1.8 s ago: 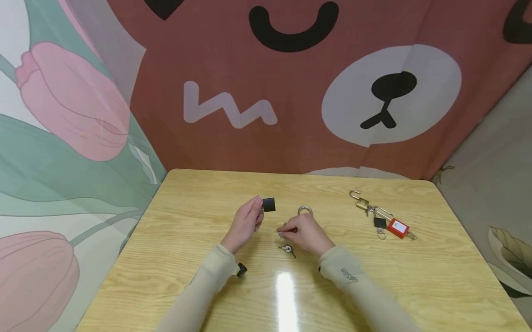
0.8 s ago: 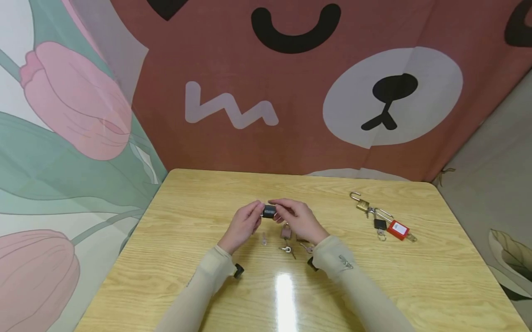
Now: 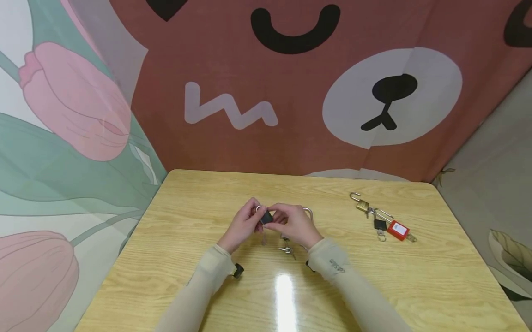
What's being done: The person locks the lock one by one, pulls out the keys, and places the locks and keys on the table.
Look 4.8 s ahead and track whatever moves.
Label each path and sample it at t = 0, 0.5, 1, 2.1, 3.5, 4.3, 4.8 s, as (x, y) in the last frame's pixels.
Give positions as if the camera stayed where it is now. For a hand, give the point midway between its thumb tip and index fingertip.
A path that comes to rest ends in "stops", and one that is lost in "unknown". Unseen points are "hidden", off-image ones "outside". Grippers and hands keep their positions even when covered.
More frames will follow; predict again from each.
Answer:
small black padlock: (265, 217) (266, 213) (265, 219) (265, 226) (264, 231) stops
left hand: (267, 212) (267, 209) (267, 219) (266, 227) stops
right hand: (266, 220) (268, 213) (266, 221) (267, 230) (305, 213) (381, 225) (379, 226)

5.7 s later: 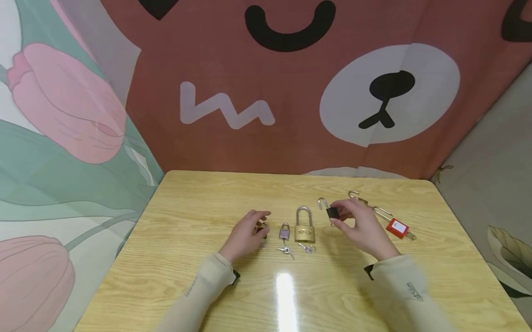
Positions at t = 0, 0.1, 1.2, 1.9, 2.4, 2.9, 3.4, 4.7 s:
black padlock: (331, 211) (323, 215) (297, 232) (293, 229) (291, 230) (289, 232) (286, 229) (291, 230)
left hand: (272, 221) (277, 222) (293, 235) (285, 230) (282, 234) stops
right hand: (334, 215) (326, 218) (299, 235) (296, 231) (295, 231) (293, 235) (290, 231) (310, 230)

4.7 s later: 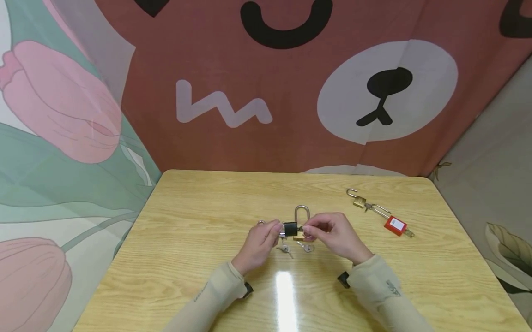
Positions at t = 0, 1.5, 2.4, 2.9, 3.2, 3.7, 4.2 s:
black padlock: (288, 229) (280, 224) (308, 224) (326, 217) (329, 221) (329, 227) (329, 232)
dark metal key on ring: (303, 229) (335, 245) stops
left hand: (279, 233) (273, 230) (301, 232) (320, 229) (327, 233) (326, 240) (326, 247)
right hand: (308, 229) (338, 239) (305, 225) (323, 210) (327, 217) (327, 224) (328, 228)

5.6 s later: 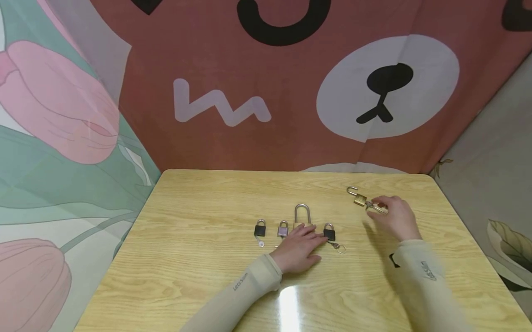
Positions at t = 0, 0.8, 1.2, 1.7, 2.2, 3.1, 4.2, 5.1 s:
red padlock with white label: (381, 210) (387, 217) (357, 216) (323, 219) (320, 217) (323, 215) (316, 222) (311, 222)
left hand: (327, 248) (326, 242) (322, 226) (307, 212) (299, 214) (300, 215) (314, 218) (308, 218)
right hand: (371, 208) (384, 216) (358, 215) (325, 217) (319, 217) (319, 218) (310, 222) (326, 226)

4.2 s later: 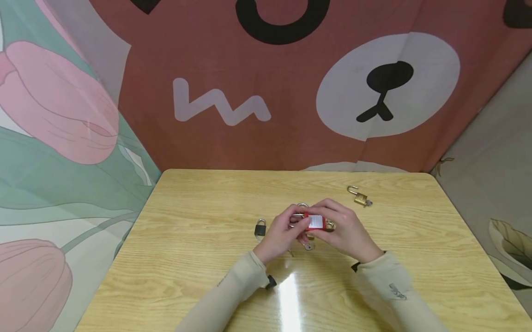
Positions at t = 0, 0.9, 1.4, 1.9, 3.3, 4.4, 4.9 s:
red padlock with white label: (314, 221) (309, 221) (310, 222) (294, 215) (300, 218) (308, 215) (321, 202)
silver key on ring: (330, 225) (325, 222) (325, 222) (346, 210) (344, 214) hidden hidden
left hand: (314, 217) (308, 217) (307, 218) (293, 214) (298, 215) (303, 210) (317, 208)
right hand: (310, 221) (326, 225) (327, 225) (350, 213) (353, 215) (312, 209) (327, 196)

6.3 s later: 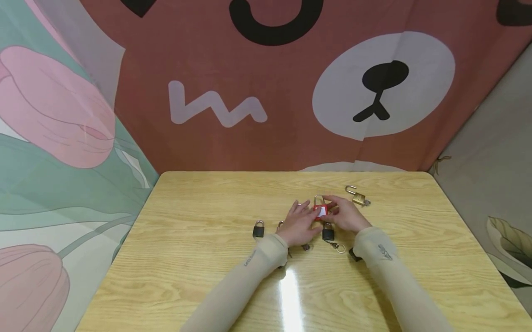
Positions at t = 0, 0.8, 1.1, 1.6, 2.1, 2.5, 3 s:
small brass padlock with key: (358, 197) (358, 197) (358, 197) (358, 197) (359, 197) (353, 193) (310, 205)
left hand: (324, 217) (324, 219) (323, 219) (322, 223) (325, 227) (322, 222) (294, 201)
right hand: (324, 207) (325, 213) (325, 213) (353, 191) (360, 199) (356, 195) (314, 207)

